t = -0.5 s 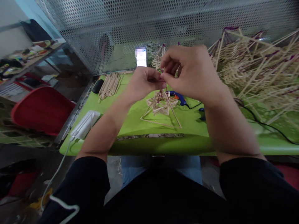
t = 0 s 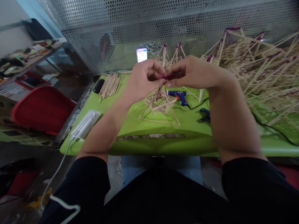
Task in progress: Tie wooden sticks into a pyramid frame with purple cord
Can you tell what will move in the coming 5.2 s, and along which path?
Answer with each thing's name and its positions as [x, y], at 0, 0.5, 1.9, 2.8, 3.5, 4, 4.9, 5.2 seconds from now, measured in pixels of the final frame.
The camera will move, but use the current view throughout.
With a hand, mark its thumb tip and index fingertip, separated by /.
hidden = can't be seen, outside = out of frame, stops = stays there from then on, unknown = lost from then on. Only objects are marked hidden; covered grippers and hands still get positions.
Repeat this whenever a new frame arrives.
wooden stick pyramid frame with star: [160, 103] [159, 102] [156, 108] [157, 106] [155, 105] [150, 108] [153, 111] [152, 112]
purple cord: [165, 77] [158, 75] [156, 89] [158, 80] [146, 83] [148, 86] [149, 94] [148, 96]
left hand: [171, 83]/[163, 74] [170, 75]/[162, 75] [158, 95]/[152, 89] [160, 85]/[157, 90] [147, 82]/[151, 85] [149, 90]/[149, 89] [150, 90]/[150, 90] [144, 92]/[147, 96]

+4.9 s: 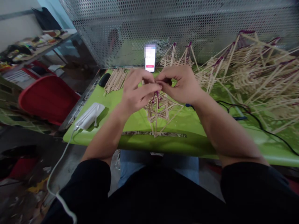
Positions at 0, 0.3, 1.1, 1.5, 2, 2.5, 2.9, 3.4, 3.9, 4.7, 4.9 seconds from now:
wooden stick pyramid frame with star: [158, 108] [157, 109] [146, 115] [147, 110] [149, 107] [149, 106] [150, 107] [154, 113] [157, 115] [159, 122] [163, 119]
purple cord: [156, 91] [154, 92] [146, 94] [148, 91] [149, 86] [150, 84] [151, 84] [158, 90] [158, 85] [164, 91] [167, 95]
left hand: [157, 87]/[156, 87] [150, 88]/[153, 92] [146, 93]/[141, 94] [147, 89]/[145, 90] [147, 84]/[146, 87] [148, 82]/[143, 86] [151, 84]/[146, 88] [154, 85]/[152, 89] [157, 92]/[156, 91] [158, 103]/[159, 98] [158, 92]/[162, 83]
right hand: [152, 85]/[158, 90] [151, 88]/[158, 91] [142, 92]/[153, 95] [142, 88]/[154, 93] [146, 86]/[155, 90] [147, 86]/[152, 88] [149, 84]/[156, 86] [166, 97]/[166, 98] [161, 108]/[162, 101] [160, 107]/[162, 110] [165, 101]/[165, 105]

